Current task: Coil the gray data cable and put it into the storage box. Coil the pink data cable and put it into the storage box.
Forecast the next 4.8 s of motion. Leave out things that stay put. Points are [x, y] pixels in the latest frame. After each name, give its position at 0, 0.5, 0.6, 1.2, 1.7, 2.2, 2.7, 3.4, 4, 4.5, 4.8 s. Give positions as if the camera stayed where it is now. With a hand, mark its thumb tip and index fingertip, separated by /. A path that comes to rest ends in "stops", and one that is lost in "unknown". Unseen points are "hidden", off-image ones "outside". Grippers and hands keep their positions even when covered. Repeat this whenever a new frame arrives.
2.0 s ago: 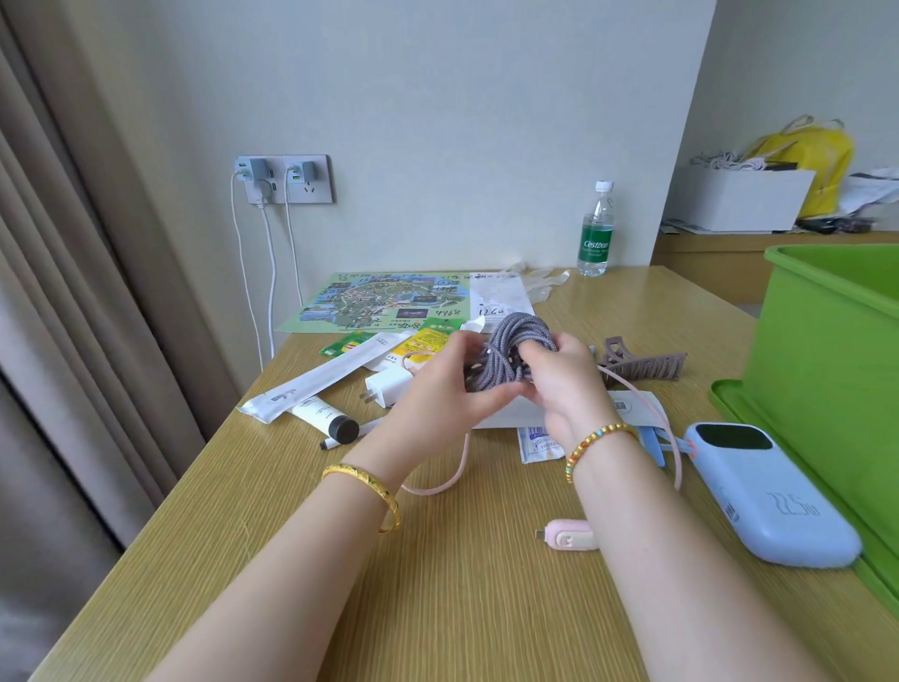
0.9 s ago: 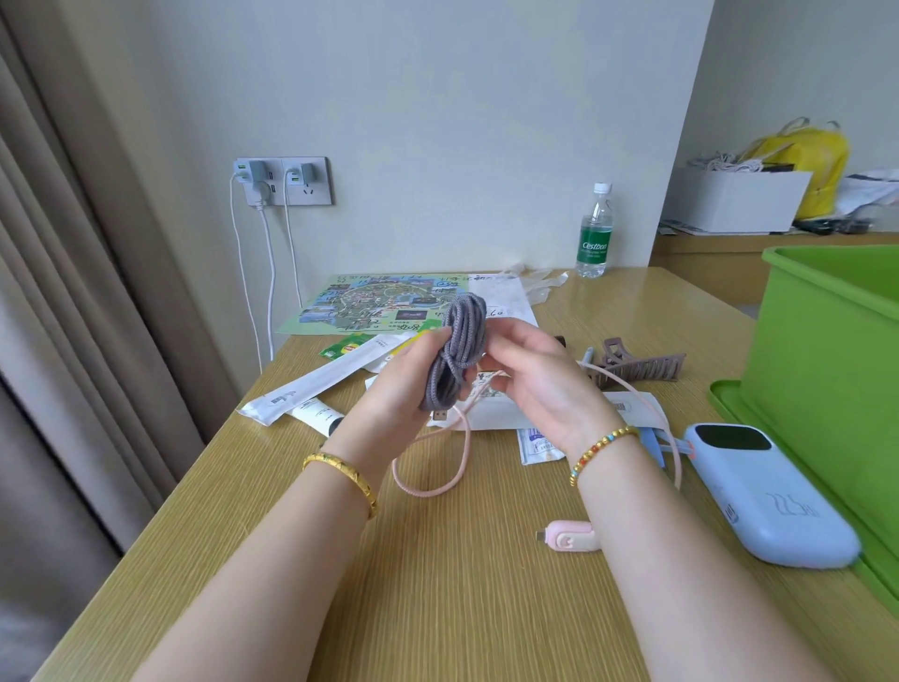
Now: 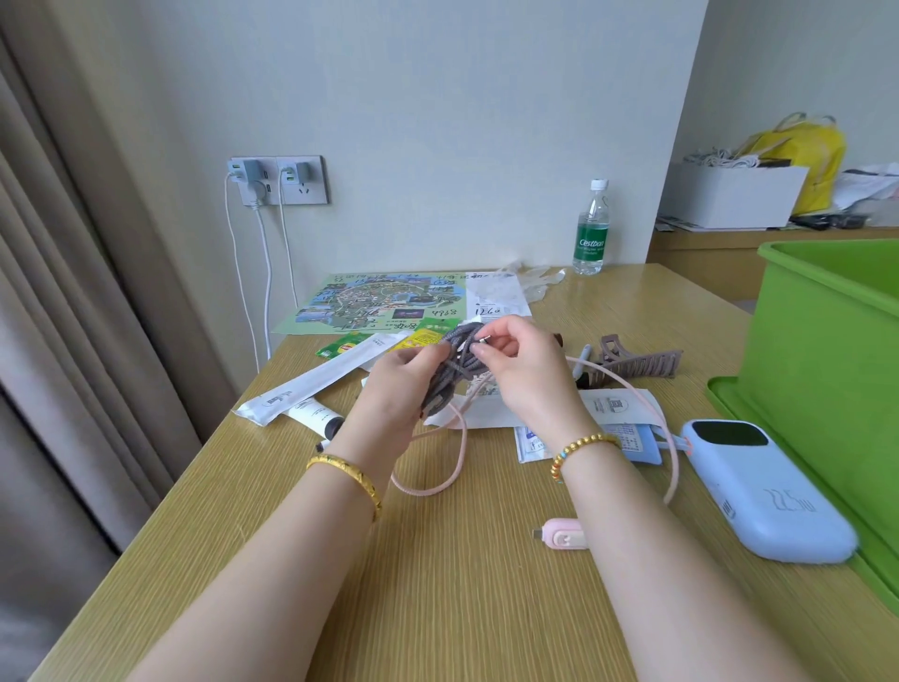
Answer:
gray braided data cable: [452, 363] [465, 359] [462, 360] [458, 367] [458, 368] [483, 368] [467, 343] [712, 164] hidden hidden hidden
flat white sachet: [508, 409] [508, 409] [508, 409] [508, 409] [508, 409] [508, 409] [508, 409] [508, 409] [508, 409] [508, 409] [562, 410]
blue and white wipe packet: [618, 443] [618, 443] [618, 443] [618, 443] [618, 443] [618, 443] [618, 443] [618, 443] [618, 443] [618, 443] [591, 447]
left hand: [448, 344]/[458, 360] [471, 344]/[470, 364] [468, 344]/[477, 360] [454, 352]/[465, 368] [456, 330]/[481, 345] [469, 337]/[498, 360] [445, 340]/[455, 315] [619, 275]/[681, 235] [578, 378]/[600, 369] [546, 453]/[551, 417] [552, 444]/[550, 415]
right hand: [473, 340]/[473, 336] [480, 325]/[481, 329] [475, 326]/[477, 332] [468, 329]/[475, 340] [474, 324]/[475, 325] [514, 319]/[511, 344] [495, 321]/[471, 344] [729, 182]/[740, 166] outside [638, 394]/[604, 389] [611, 421]/[603, 397]

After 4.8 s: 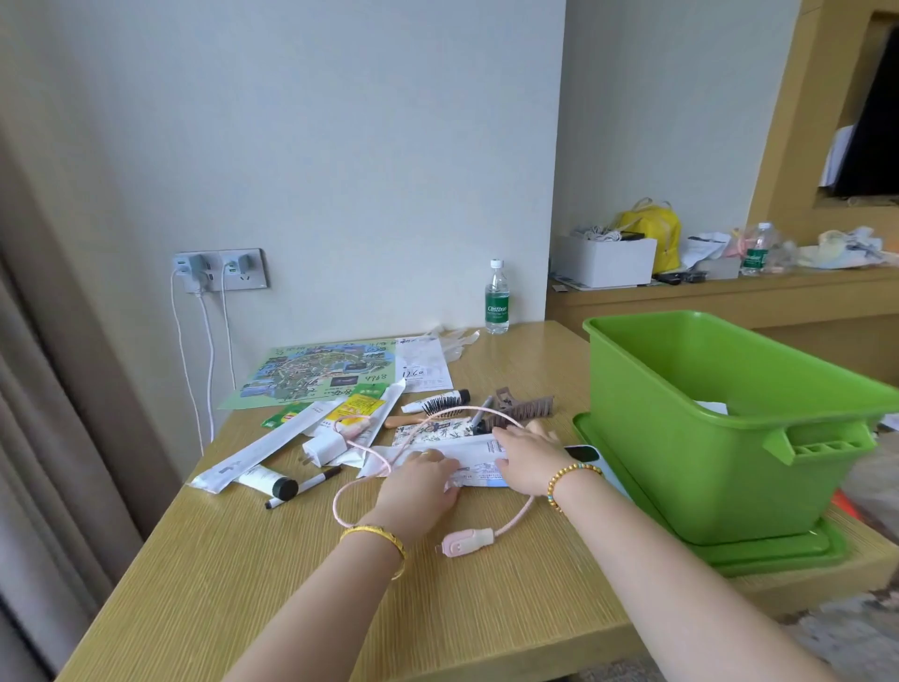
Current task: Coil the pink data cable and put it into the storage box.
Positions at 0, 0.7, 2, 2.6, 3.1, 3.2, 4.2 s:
flat white sachet: [457, 451] [441, 452] [844, 316] [850, 348] [850, 348] [850, 348] hidden
blue and white wipe packet: [475, 477] [469, 480] [647, 298] [723, 328] [702, 392] [702, 392] hidden
left hand: [454, 479]/[455, 457] [431, 481]/[436, 470] [609, 300]/[616, 290] [672, 301]/[699, 322] [645, 345]/[648, 354] [635, 346]/[638, 354] [424, 430]/[428, 418]
right hand: [499, 456]/[496, 438] [489, 446]/[492, 454] [844, 232]/[820, 248] [824, 345]/[770, 358] [730, 352]/[685, 347] [700, 361]/[675, 358] [473, 402]/[467, 409]

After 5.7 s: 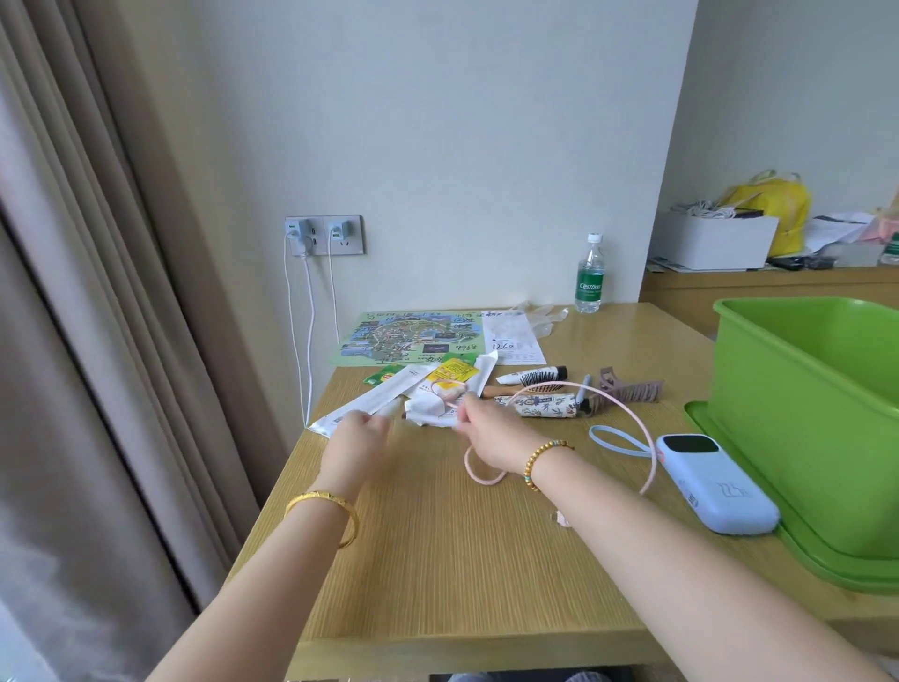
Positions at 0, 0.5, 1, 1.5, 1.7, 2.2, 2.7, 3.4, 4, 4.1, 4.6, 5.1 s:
white tube with black cap: hidden [630, 313] outside stops
long white toiletry packet: [371, 398] [371, 398] [371, 398] [371, 398] [371, 398] [371, 398] [390, 403] [358, 394] [372, 376] [397, 364] [800, 293] [865, 392]
yellow tea bag sachet: [451, 374] [451, 374] [451, 374] [451, 374] [451, 374] [451, 374] [451, 374] [442, 383] [468, 343] [496, 328] [894, 255] [874, 328]
left hand: [378, 421]/[381, 427] [604, 330]/[622, 302] [854, 323]/[873, 323] [606, 362]/[629, 353] [517, 382]/[531, 370] [372, 429]/[365, 406] [344, 427]/[358, 413] [340, 404]/[337, 402] [360, 399]/[346, 382] [388, 387]/[371, 365] [805, 299]/[816, 284] [785, 346]/[785, 339]
right hand: [457, 418]/[463, 424] [741, 273]/[716, 262] outside [702, 317]/[671, 316] [617, 369]/[594, 363] [460, 409]/[441, 387] [435, 389]/[421, 389] [423, 397]/[451, 377] [468, 333]/[471, 343] [499, 321]/[504, 329] outside outside/[873, 330]

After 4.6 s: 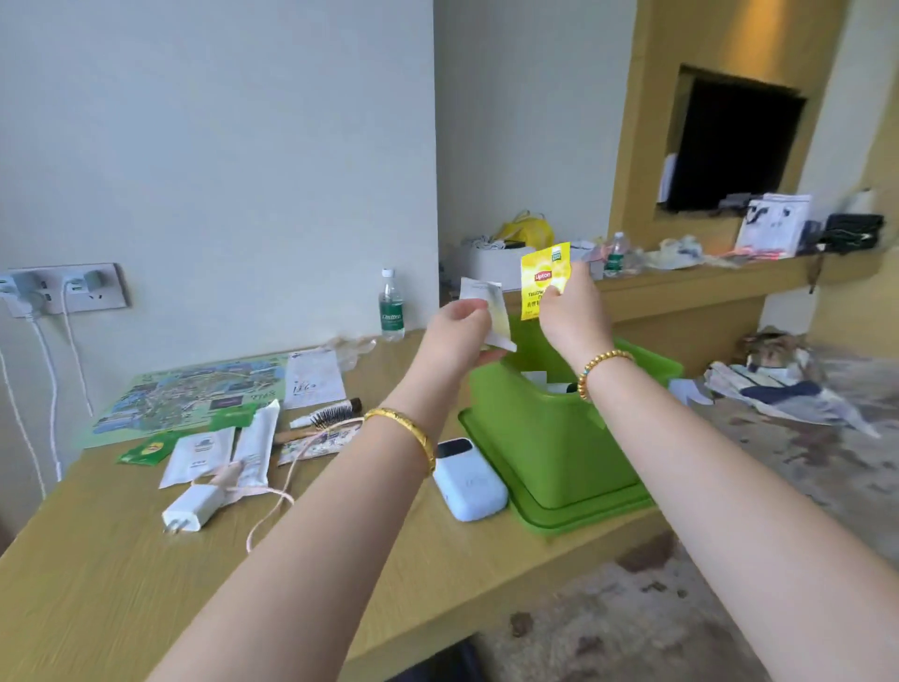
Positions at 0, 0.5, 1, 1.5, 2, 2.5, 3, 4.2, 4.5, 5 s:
long white toiletry packet: [486, 314] [542, 382] hidden hidden hidden hidden hidden hidden hidden hidden
yellow tea bag sachet: [544, 280] [547, 332] [550, 380] [550, 380] [550, 380] [550, 380] [550, 380] hidden hidden hidden
patterned tissue pack: [319, 444] [319, 444] [319, 444] [319, 444] [334, 452] [308, 450] [328, 344] hidden hidden hidden
slim gray pen: [373, 416] [373, 416] [373, 416] [373, 416] [380, 429] [374, 397] [403, 302] [562, 382] stops
brown hair claw clip: [401, 415] [401, 415] [401, 415] [401, 415] [401, 415] [401, 415] [401, 415] [401, 415] [401, 415] [392, 432]
left hand: [479, 320]/[491, 307] [484, 356]/[491, 350] [281, 442]/[299, 427] [261, 464]/[309, 428] [320, 467]/[324, 439] [292, 436]/[281, 452] [313, 356]/[325, 334] [387, 379]/[394, 368] [289, 433]/[303, 406] [283, 450]/[297, 431]
right hand: [556, 284]/[559, 272] [556, 329]/[541, 335] [381, 405]/[363, 402] [387, 436]/[366, 432] [390, 434]/[374, 433] [397, 405]/[377, 390] [401, 306]/[394, 307] [427, 324]/[406, 322] [415, 417]/[401, 380] [403, 423]/[400, 405]

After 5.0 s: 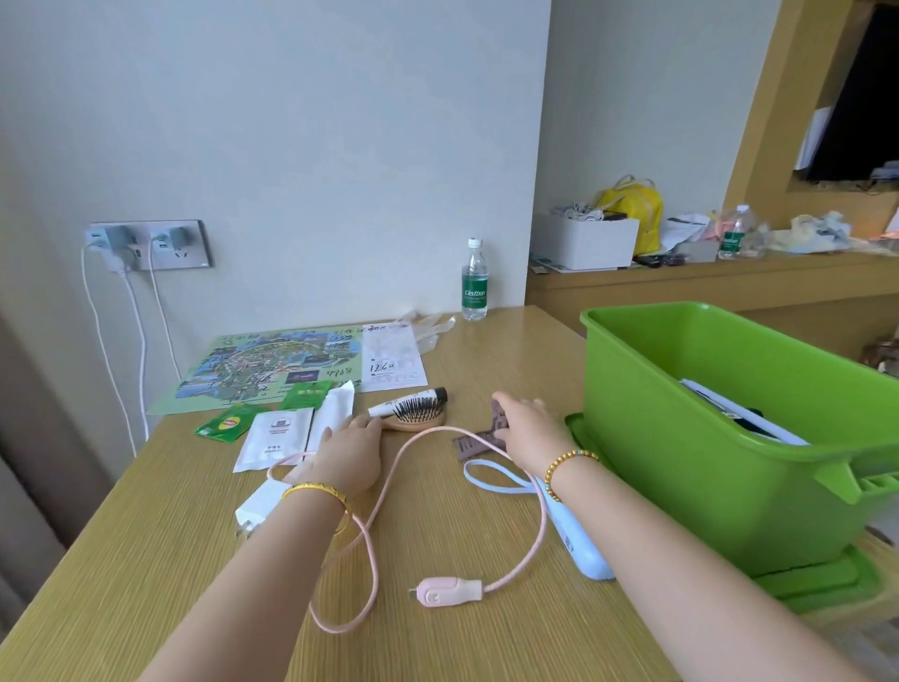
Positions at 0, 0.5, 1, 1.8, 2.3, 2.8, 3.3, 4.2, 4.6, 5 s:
pink data cable: [424, 433] [424, 433] [424, 433] [424, 433] [424, 433] [424, 433] [388, 517] [390, 519] [416, 528] [419, 531]
white charger plug: [263, 506] [263, 506] [263, 506] [263, 506] [263, 506] [282, 480] [302, 453] [325, 444] [289, 441] [308, 454]
wooden hairbrush: [403, 419] [402, 414] [472, 302] [715, 397] [692, 382] [692, 382] [692, 382] hidden hidden hidden
brown hair claw clip: [485, 436] [493, 411] [550, 288] [774, 397] [752, 392] [752, 392] [752, 392] hidden hidden hidden
left hand: [362, 443]/[376, 420] [384, 428]/[369, 425] [445, 330]/[464, 344] [694, 369]/[685, 387] [433, 403]/[454, 389] [282, 494]/[296, 463] [314, 443]/[304, 438] [344, 439]/[329, 400] [299, 405]/[308, 420] [313, 412]/[331, 424]
right hand: [499, 427]/[496, 405] [502, 421]/[510, 406] [536, 289]/[558, 262] [778, 352]/[744, 319] [500, 360]/[476, 345] [434, 496]/[434, 457] [359, 446]/[364, 424] [342, 442]/[349, 455] [353, 429]/[339, 437] [350, 450]/[341, 463]

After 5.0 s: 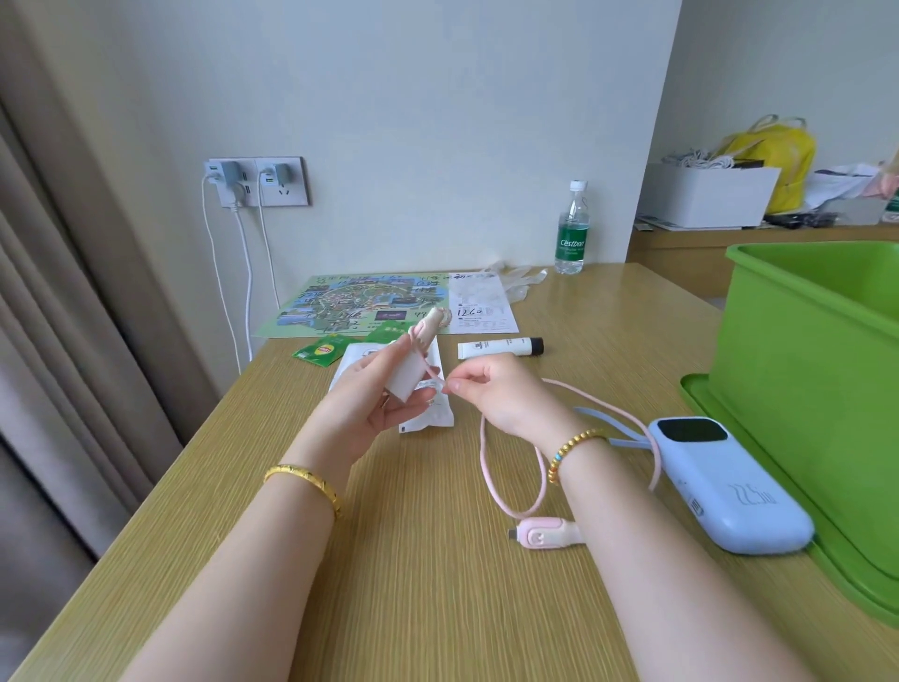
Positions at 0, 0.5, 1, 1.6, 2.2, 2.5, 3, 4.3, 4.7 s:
pink data cable: [513, 471] [522, 472] [523, 440] [536, 360] [556, 353] [560, 351] [559, 370] [592, 402] [644, 434]
white charger plug: [406, 374] [413, 400] [425, 425] [406, 393] [397, 424] [417, 452] [400, 386] [404, 394] [400, 381]
left hand: [412, 334]/[428, 350] [437, 351]/[437, 378] [456, 383]/[461, 393] [414, 344]/[423, 361] [433, 376]/[438, 407] [477, 424]/[477, 430] [426, 357]/[423, 356] [418, 350]/[423, 344] [411, 327]/[441, 338]
right hand: [446, 379]/[437, 391] [454, 373]/[475, 386] [467, 346]/[458, 364] [432, 375]/[414, 371] [450, 382]/[478, 391] [447, 371]/[459, 389] [448, 367]/[425, 369] [442, 365]/[411, 359] [449, 379]/[431, 383]

